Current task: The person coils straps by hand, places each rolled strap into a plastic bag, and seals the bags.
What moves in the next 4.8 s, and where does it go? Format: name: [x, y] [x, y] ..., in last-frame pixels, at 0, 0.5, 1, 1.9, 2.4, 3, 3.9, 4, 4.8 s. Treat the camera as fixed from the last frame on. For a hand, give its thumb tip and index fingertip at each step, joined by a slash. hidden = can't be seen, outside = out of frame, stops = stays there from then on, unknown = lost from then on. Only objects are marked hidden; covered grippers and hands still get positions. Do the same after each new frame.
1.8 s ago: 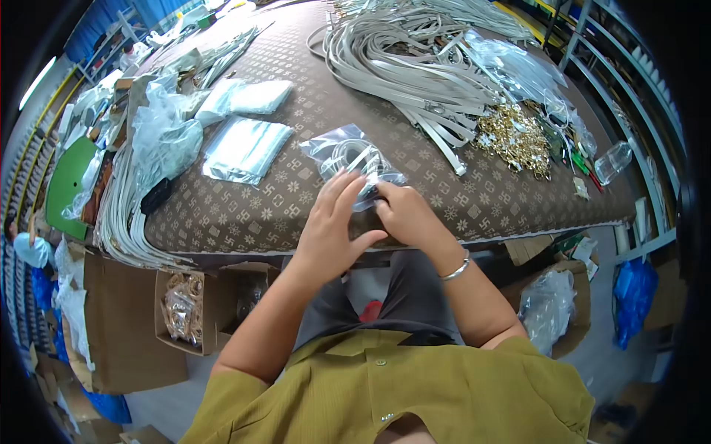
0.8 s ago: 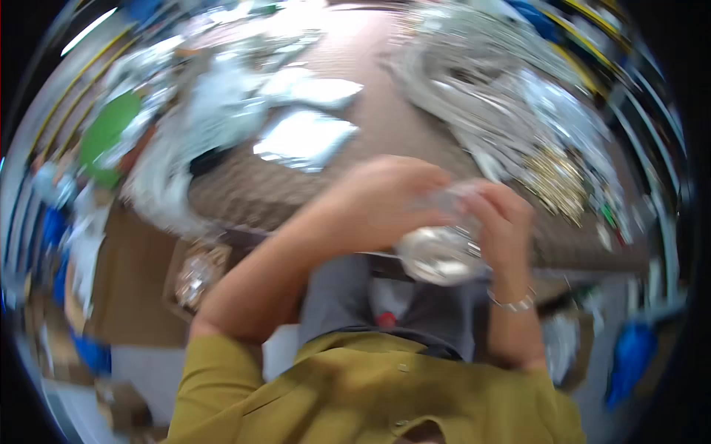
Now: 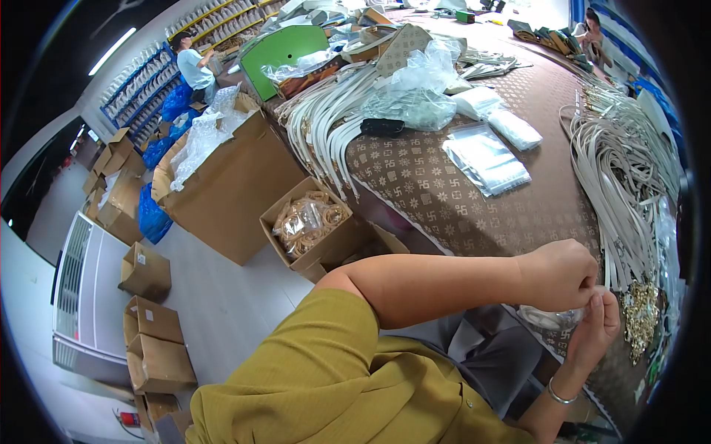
clear bag containing a coiled strap: [553, 316] [568, 304] [547, 310] [373, 262] stops
beige strap with metal clasps: hidden hidden hidden [613, 227] [604, 212] [513, 241] [365, 335] [412, 312] [520, 383]
left hand: [582, 296]/[575, 292] [556, 281]/[553, 276] [517, 291]/[509, 279] [414, 279]/[416, 266] [538, 274]/[545, 263] [472, 267]/[485, 261] [257, 314]/[293, 313] [313, 345]/[379, 331] [448, 381]/[428, 379]
right hand: [597, 297]/[592, 292] [610, 302]/[608, 296] [581, 301]/[583, 292] [607, 212]/[608, 214] [601, 208]/[603, 212] [569, 211]/[571, 174] [487, 396]/[489, 394] [484, 390]/[463, 371] [615, 394]/[613, 379]

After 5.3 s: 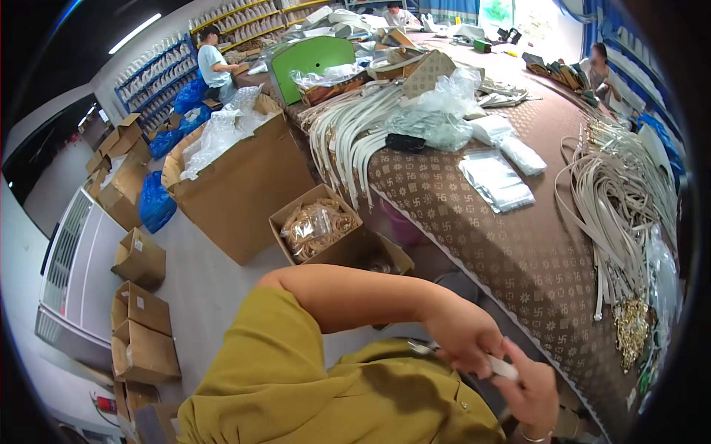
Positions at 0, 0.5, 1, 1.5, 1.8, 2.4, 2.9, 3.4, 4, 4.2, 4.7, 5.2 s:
beige strap with metal clasps: [501, 367] [525, 343] [539, 300] [562, 323] [567, 317] [547, 304] [561, 324] [556, 279] [559, 344] [558, 347] [561, 299] [555, 284]
left hand: [480, 375]/[466, 369] [466, 355]/[455, 362] [550, 234]/[564, 228] [557, 329]/[555, 332] [563, 306]/[560, 330] [562, 261]/[569, 268] [564, 318]/[555, 341] [573, 246]/[587, 251] [554, 348]/[548, 348] [559, 344]/[543, 361] [574, 284]/[586, 306] [569, 260]/[581, 261]
right hand: [496, 389]/[496, 362] [589, 344]/[590, 334] [524, 339]/[516, 339] [576, 329]/[580, 322] [575, 327]/[583, 308] [522, 359]/[525, 353] [570, 327]/[564, 330] [522, 355]/[531, 354] [570, 353]/[576, 348] [566, 352]/[564, 349] [544, 343]/[554, 325] [530, 350]/[523, 347]

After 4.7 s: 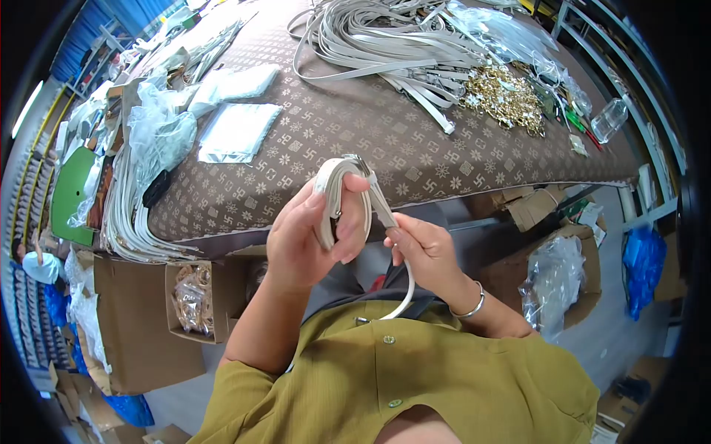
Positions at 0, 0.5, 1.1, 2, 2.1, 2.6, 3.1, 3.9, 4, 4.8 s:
beige strap with metal clasps: [341, 194] [329, 180] [385, 205] [365, 145] [364, 130] [368, 140] [357, 138] [369, 189] [369, 203] [366, 203]
clear zip bag: hidden hidden hidden hidden hidden hidden [234, 121] [318, 123] [329, 127] [334, 134]
left hand: [308, 187]/[366, 180] [301, 154]/[325, 131] [390, 217]/[394, 199] [355, 138]/[378, 130] [353, 133]/[365, 124] [354, 153]/[363, 138] [270, 126]/[265, 115] [329, 161]/[328, 156] [337, 163]/[336, 157] [349, 167]/[347, 166]
right hand: [391, 234]/[384, 205] [388, 248]/[382, 250] [435, 218]/[447, 211] [361, 176]/[375, 111] [362, 162]/[368, 102] [376, 165]/[362, 115] [361, 156]/[361, 114] [375, 203]/[374, 156] [370, 220]/[366, 170] [368, 220]/[363, 165]

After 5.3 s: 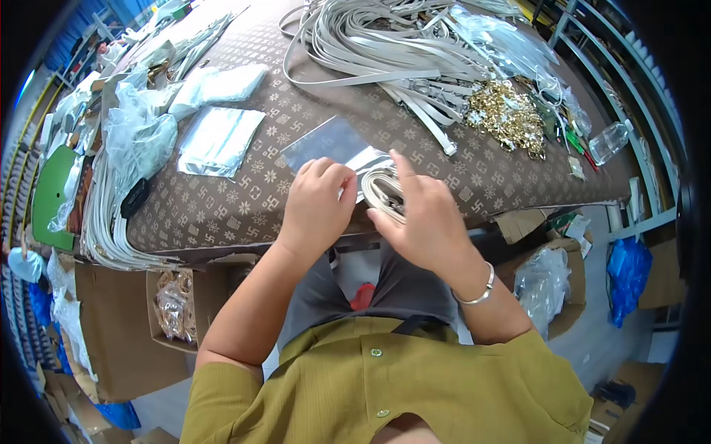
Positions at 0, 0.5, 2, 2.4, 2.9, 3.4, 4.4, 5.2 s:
beige strap with metal clasps: [383, 193] [367, 179] [345, 152] [368, 159] [373, 202] [373, 212] [364, 211] [288, 295]
clear zip bag: [333, 153] [329, 154] [351, 157] [371, 162] [377, 183] [377, 192] [364, 191] [287, 290]
left hand: [349, 181]/[348, 180] [314, 181]/[337, 179] [375, 227]/[357, 201] [352, 194]/[356, 173] [371, 159]/[364, 150] [387, 161]/[375, 161] [306, 208]/[300, 210] [246, 319]/[237, 313]
right hand: [375, 215]/[397, 155] [364, 200]/[380, 162] [393, 185]/[385, 160] [416, 182]/[408, 156] [414, 146]/[407, 142] [408, 151]/[396, 143] [421, 154]/[414, 148] [253, 315]/[257, 303]

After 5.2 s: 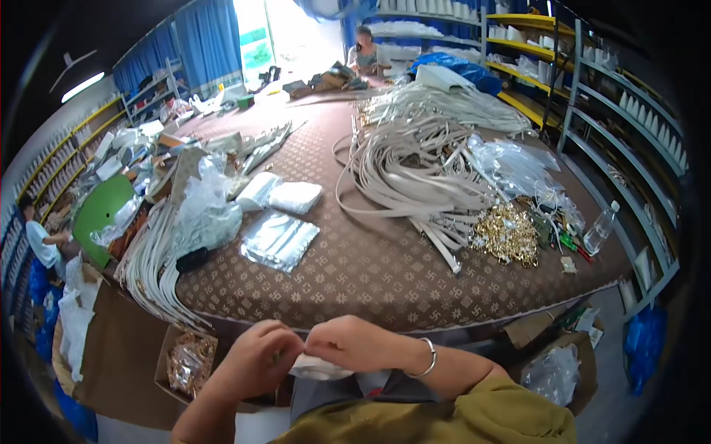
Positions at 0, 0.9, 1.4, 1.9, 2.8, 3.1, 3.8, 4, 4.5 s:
beige strap with metal clasps: [318, 367] [291, 365] [277, 389] [258, 370] stops
clear zip bag: [318, 364] [290, 362] [278, 384] [258, 369] stops
beige strap with metal clasps: hidden hidden hidden [391, 209] [335, 308] [352, 310] [365, 346] [392, 321] [341, 343]
left hand: [302, 358]/[298, 352] [278, 364]/[270, 358] [252, 362]/[245, 363] [238, 362]/[230, 344] [282, 395]/[294, 388] [298, 388]/[304, 376] [355, 356]/[365, 337] [335, 368]/[340, 360] [204, 333]/[206, 328]
right hand: [309, 354]/[312, 350] [285, 361]/[296, 356] [320, 358]/[318, 353] [381, 213]/[382, 207] [354, 213]/[344, 226] [358, 201]/[357, 217] [375, 348]/[382, 332] [418, 328]/[426, 316] [524, 326]/[526, 335]

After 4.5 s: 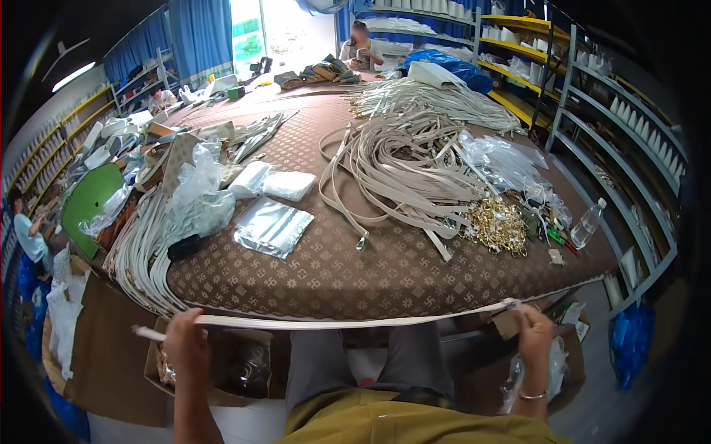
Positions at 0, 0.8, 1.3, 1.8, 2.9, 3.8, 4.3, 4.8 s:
beige strap with metal clasps: [344, 324] [375, 374] [371, 343] [348, 282] [398, 308] [370, 295] [364, 289] [385, 294]
left hand: [202, 319]/[204, 314] [325, 394]/[334, 384] [339, 375]/[345, 386] [344, 274]/[353, 252] [389, 314]/[401, 327] [365, 293]/[390, 293] [363, 287]/[381, 282] [379, 284]/[382, 268]
right hand: [517, 309]/[519, 318] [409, 378]/[399, 369] [410, 322]/[401, 313] [364, 323]/[359, 321] [402, 305]/[396, 285] [386, 296]/[381, 278] [383, 304]/[377, 289] [410, 336]/[415, 328]

